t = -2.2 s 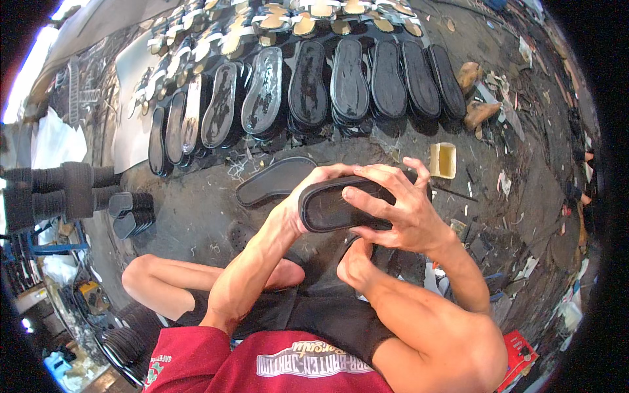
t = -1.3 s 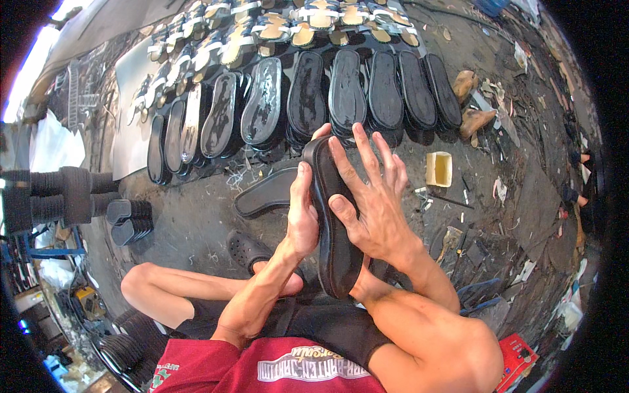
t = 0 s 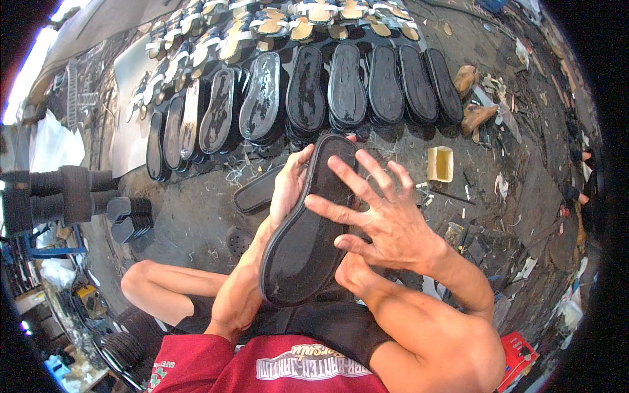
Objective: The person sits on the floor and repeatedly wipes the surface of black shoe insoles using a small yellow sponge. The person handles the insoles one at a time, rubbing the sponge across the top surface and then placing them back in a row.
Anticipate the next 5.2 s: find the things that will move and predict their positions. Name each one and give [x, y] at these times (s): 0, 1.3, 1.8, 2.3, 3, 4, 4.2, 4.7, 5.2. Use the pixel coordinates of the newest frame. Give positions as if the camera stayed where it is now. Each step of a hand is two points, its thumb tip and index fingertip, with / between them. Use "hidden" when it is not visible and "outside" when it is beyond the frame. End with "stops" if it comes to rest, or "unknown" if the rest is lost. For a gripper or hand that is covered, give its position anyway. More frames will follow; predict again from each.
black shoe sole: [310, 224] [355, 193] [346, 199] [342, 203] [342, 197] [327, 192] [314, 176] [256, 175] [125, 174]
left hand: [310, 142]/[349, 135] [316, 177]/[357, 172] [317, 181]/[354, 180] [316, 179]/[347, 177] [316, 176]/[344, 172] [314, 169]/[346, 169] [311, 166]/[327, 148] [305, 182]/[279, 129] [148, 156]/[160, 143]
right hand: [333, 245]/[313, 205] [442, 197]/[386, 172] [388, 207]/[368, 156] [356, 216]/[345, 175] [337, 245]/[322, 206] [358, 224]/[341, 190] [348, 251]/[328, 228] [412, 204]/[409, 150] [355, 215]/[364, 173]

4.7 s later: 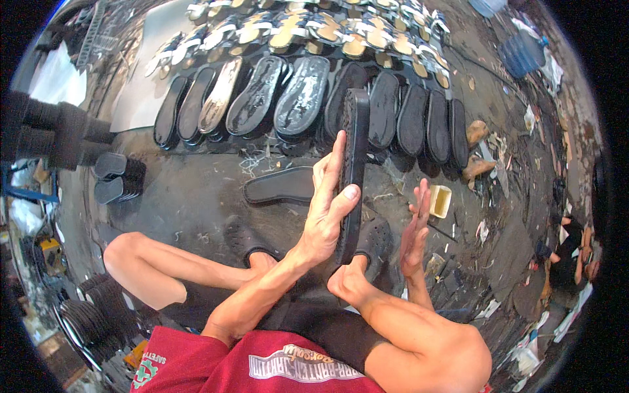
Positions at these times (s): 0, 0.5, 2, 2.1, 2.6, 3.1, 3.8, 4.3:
black shoe sole: [352, 175] [184, 120] [206, 102] stops
black shoe sole: [283, 186] [283, 186] [305, 199] [303, 198] [374, 216] [375, 215] [373, 227] [359, 231]
left hand: [357, 191]/[337, 135] [168, 117]/[187, 108] [310, 199]/[307, 175] [310, 195]/[312, 178] [348, 173]/[389, 185] [359, 200]/[377, 192] [367, 170]/[389, 183] [360, 166]/[382, 185]
right hand: [426, 230]/[429, 184] [369, 230]/[381, 194] [446, 213]/[441, 204] [450, 216]/[443, 206] [463, 211]/[426, 177] [390, 210]/[404, 164] [388, 205]/[388, 166] [375, 227]/[367, 188]

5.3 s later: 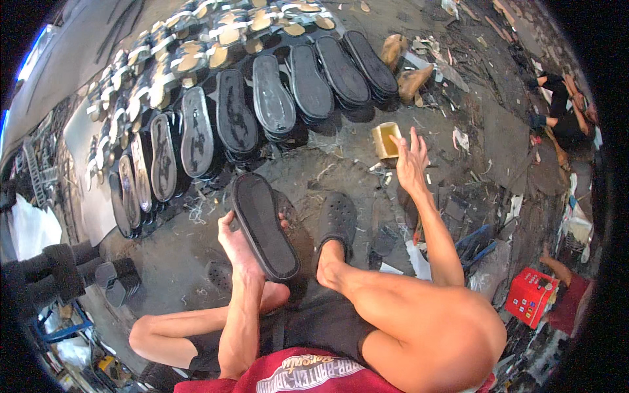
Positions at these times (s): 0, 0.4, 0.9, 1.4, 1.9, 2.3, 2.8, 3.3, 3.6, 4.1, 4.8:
black shoe sole: [263, 226] [247, 210] [285, 196] [279, 198] [281, 202] [282, 204] [291, 214] [292, 214] [280, 209] [274, 196] [271, 234]
left hand: [229, 208]/[266, 197] [213, 204]/[251, 190] [246, 192]/[273, 180] [243, 192]/[270, 174] [247, 199]/[266, 178] [243, 205]/[264, 180] [257, 198]/[276, 185] [254, 198]/[274, 183] [246, 191]/[269, 179] [220, 212]/[233, 169] [208, 190]/[234, 152]
right hand: [401, 142]/[392, 135] [405, 159]/[399, 144] [345, 206]/[292, 186] [302, 216]/[278, 173] [286, 236]/[263, 202] [282, 264]/[257, 233] [292, 264]/[264, 244] [293, 260]/[262, 248] [301, 267]/[265, 249] [283, 229]/[271, 140] [253, 226]/[236, 173]

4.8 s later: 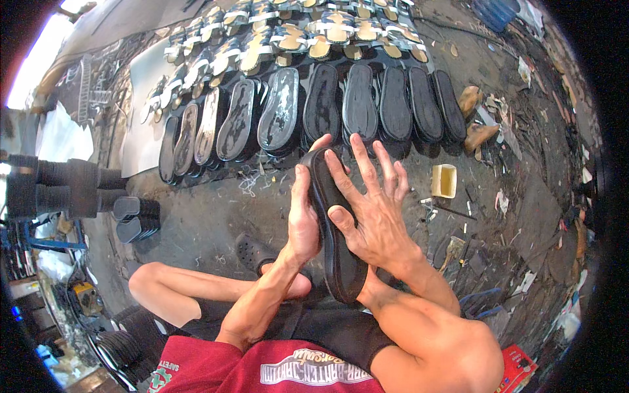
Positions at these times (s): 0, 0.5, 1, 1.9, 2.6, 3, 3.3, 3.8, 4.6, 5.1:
black shoe sole: [338, 224] [334, 234] [314, 242] [314, 222] [317, 214] [351, 198] [336, 195] [337, 208] stops
left hand: [296, 163]/[327, 140] [308, 157]/[344, 150] [311, 156]/[350, 160] [287, 194]/[328, 194] [295, 201]/[330, 198] [314, 187]/[348, 184] [306, 184]/[339, 181] [313, 191]/[342, 189] [311, 185]/[342, 181] [307, 181]/[336, 179]

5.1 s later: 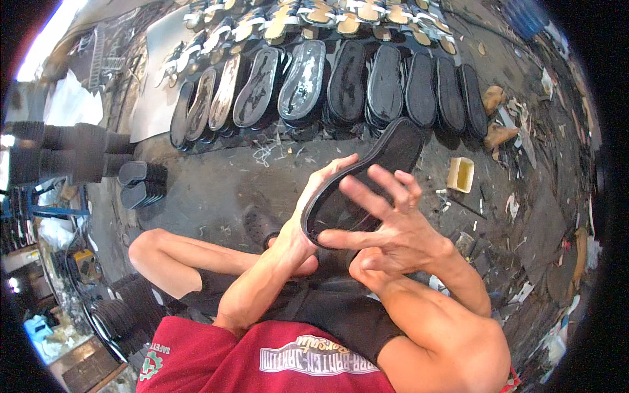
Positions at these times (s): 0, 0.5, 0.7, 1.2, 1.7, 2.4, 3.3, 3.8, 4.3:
black shoe sole: [360, 185] [339, 179] [331, 187] [187, 165] [157, 126] [178, 113] stops
left hand: [331, 153]/[360, 155] [316, 156]/[349, 156] [305, 162]/[336, 164] [169, 155]/[197, 143] [149, 128]/[156, 117] [171, 125]/[174, 118] [167, 201]/[179, 205] [140, 184]/[153, 186] [128, 172]/[136, 175]
right hand: [356, 267]/[325, 232] [356, 233]/[344, 197] [351, 213]/[342, 174] [438, 143]/[430, 102] [578, 157]/[572, 129] [555, 248]/[555, 228] [517, 185]/[523, 172] [520, 213]/[529, 199] [497, 249]/[507, 243]

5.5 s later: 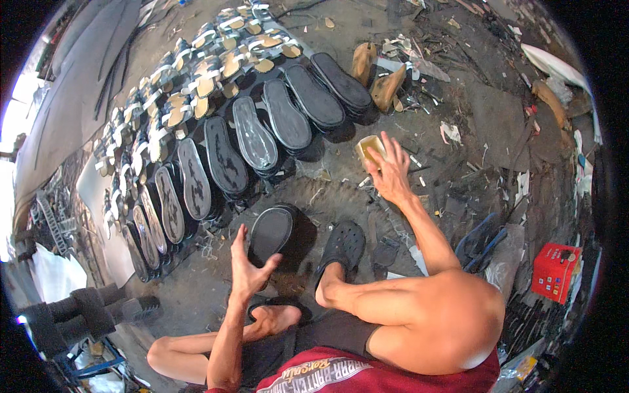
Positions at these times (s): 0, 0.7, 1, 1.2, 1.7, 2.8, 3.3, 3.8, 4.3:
stack of black soles: [278, 238] [234, 272] [234, 272] [234, 272] [234, 272] [234, 272] hidden hidden hidden
black shoe sole: [270, 235] [239, 258] [261, 239] [284, 233] [265, 234] [278, 253] [269, 256] [267, 258] [256, 241]
left hand: [276, 258]/[241, 229] [232, 256]/[243, 238] [226, 227]/[265, 206] [238, 218]/[285, 190] [241, 237]/[242, 189] [240, 217]/[278, 201] [232, 209]/[279, 199] [232, 208]/[274, 197] [219, 202]/[263, 191]
right hand: [368, 163]/[371, 147] [400, 151]/[390, 149] [405, 143]/[367, 157] [347, 171]/[288, 158] [276, 229]/[264, 173] [281, 225]/[261, 186] [278, 234]/[254, 199] [281, 255]/[255, 227] [288, 305]/[252, 283]

